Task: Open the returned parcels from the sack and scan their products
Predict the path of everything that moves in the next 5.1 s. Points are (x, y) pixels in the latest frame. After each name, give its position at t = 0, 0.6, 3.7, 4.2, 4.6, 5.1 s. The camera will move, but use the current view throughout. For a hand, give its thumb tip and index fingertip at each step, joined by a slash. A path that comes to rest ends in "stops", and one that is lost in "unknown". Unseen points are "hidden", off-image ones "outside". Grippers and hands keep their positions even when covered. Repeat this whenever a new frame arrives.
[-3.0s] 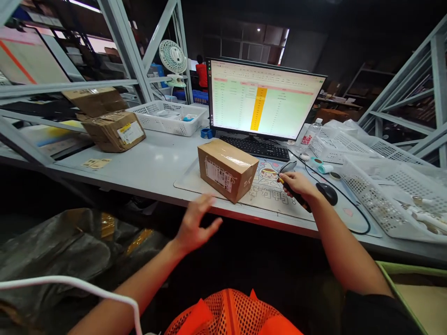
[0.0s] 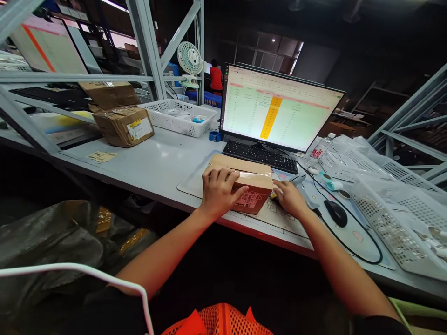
black and yellow utility knife: (277, 193) (287, 206) stops
pink and pale blue product box: hidden (243, 169) hidden (243, 173) (253, 196) (239, 180)
grey barcode scanner: (305, 194) hidden (309, 190) (300, 182) (305, 174) (302, 173)
right hand: (273, 191)/(270, 186) (249, 147)/(255, 157) (312, 198)/(316, 191) (296, 186)/(300, 187) (304, 187)/(315, 188) (299, 181)/(305, 185)

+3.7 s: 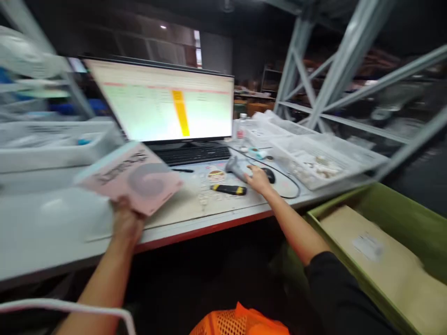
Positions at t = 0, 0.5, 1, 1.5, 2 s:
pink and pale blue product box: hidden (169, 183) (189, 200) (163, 193) (160, 200)
grey barcode scanner: (238, 168) (230, 165) (213, 159) (223, 157) (230, 161)
right hand: (243, 174)/(245, 167) (230, 170)/(235, 169) (219, 171)/(231, 167) (225, 166)/(232, 166) (225, 163)/(231, 155)

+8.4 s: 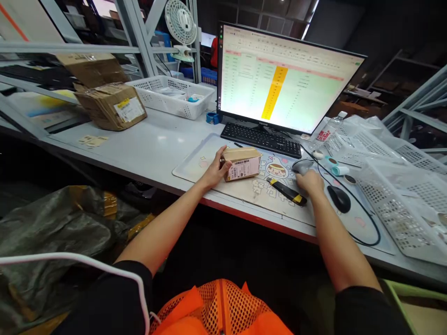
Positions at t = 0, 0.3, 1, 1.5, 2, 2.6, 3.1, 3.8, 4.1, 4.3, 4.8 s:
black and yellow utility knife: (287, 192) (287, 192) (287, 192) (287, 192) (287, 192) (276, 175) (267, 168) (267, 183) (266, 184) (266, 184) (263, 188)
grey barcode scanner: (303, 168) (271, 199) (302, 168) (305, 172) (307, 176) stops
small brown cardboard parcel: (242, 165) (242, 164) (228, 163) (227, 164) (229, 164) (231, 167) (231, 167) (231, 166) (232, 164) (232, 164) (226, 167)
left hand: (231, 161)/(225, 146) (230, 161)/(226, 146) (225, 173)/(211, 144) (224, 172)/(210, 145) (224, 173)/(209, 145) (225, 178)/(216, 151) (226, 180)/(217, 150) (223, 178)/(216, 150) (222, 177)/(214, 154) (220, 175)/(209, 158) (230, 184)/(214, 149)
right hand: (299, 176)/(305, 177) (281, 209)/(276, 201) (295, 174)/(304, 172) (282, 153)/(282, 149) (276, 153)/(278, 147) (271, 178)/(268, 172) (264, 164)/(258, 163) (257, 168)/(251, 159) (258, 171)/(251, 161) (259, 170)/(253, 159) (253, 175)/(249, 165)

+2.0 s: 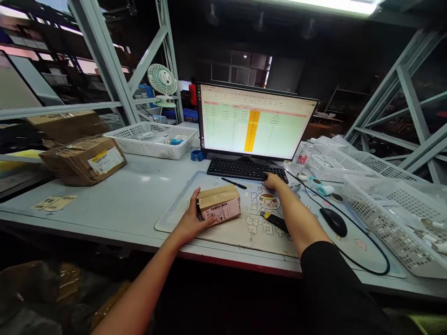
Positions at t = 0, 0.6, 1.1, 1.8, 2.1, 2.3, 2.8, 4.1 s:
black and yellow utility knife: (275, 221) (269, 210) (259, 205) (262, 223) (262, 225) (262, 225) (260, 228) (259, 230)
small brown cardboard parcel: (219, 205) (222, 208) (223, 208) (222, 208) (223, 208) (223, 209) (217, 216) (205, 220)
left hand: (216, 217)/(197, 187) (218, 224)/(205, 193) (218, 226)/(206, 193) (215, 223)/(204, 195) (214, 223)/(202, 203) (211, 222)/(198, 210) (224, 233)/(202, 199) (191, 220)/(201, 207)
right hand: (265, 182)/(266, 175) (266, 212)/(261, 205) (256, 201)/(250, 199) (249, 208)/(241, 196) (251, 212)/(242, 199) (252, 211)/(243, 196) (246, 215)/(241, 202) (245, 223)/(238, 204)

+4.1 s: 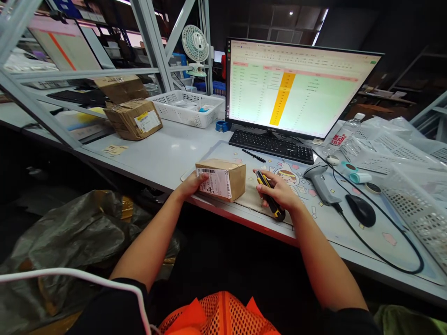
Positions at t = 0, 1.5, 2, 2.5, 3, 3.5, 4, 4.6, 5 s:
black and yellow utility knife: (269, 195) (263, 201) (264, 199) (273, 198) (269, 207) (261, 200) (246, 188) (279, 191) (284, 183)
small brown cardboard parcel: (221, 180) (224, 177) (225, 173) (235, 176) (240, 181) (229, 177) (228, 187) (226, 186) (233, 183)
left hand: (208, 174)/(219, 170) (222, 188)/(214, 164) (223, 185)/(210, 158) (235, 186)/(237, 154) (240, 193)/(245, 163) (233, 191)/(229, 158) (225, 202)/(224, 162) (217, 199)/(213, 164) (229, 191)/(228, 171)
right hand: (256, 187)/(253, 171) (248, 198)/(247, 172) (249, 196)/(246, 174) (262, 180)/(259, 170) (258, 185)/(251, 170) (260, 199)/(252, 187) (250, 188)/(232, 174) (280, 192)/(270, 182) (281, 185)/(278, 175)

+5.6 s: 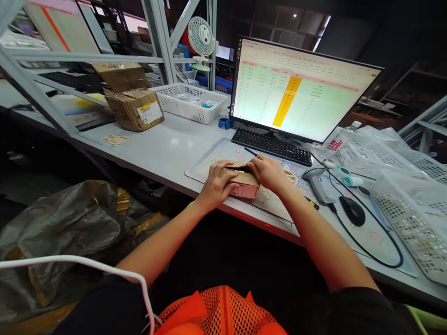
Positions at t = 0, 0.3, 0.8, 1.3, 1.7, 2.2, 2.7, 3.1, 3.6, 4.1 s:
left hand: (238, 184)/(238, 176) (239, 185)/(238, 179) (230, 187)/(235, 189) (232, 179)/(236, 182) (231, 185)/(231, 178) (224, 183)/(210, 175) (223, 182)/(212, 174) (213, 192)/(222, 160) (237, 181)/(233, 170) (232, 168)/(235, 171)
right hand: (249, 162)/(250, 166) (249, 155)/(253, 165) (250, 157)/(256, 166) (260, 163)/(250, 161) (256, 180)/(249, 181) (244, 183)/(242, 184) (242, 171)/(240, 169) (269, 151)/(261, 143) (247, 162)/(256, 149) (251, 167)/(247, 170)

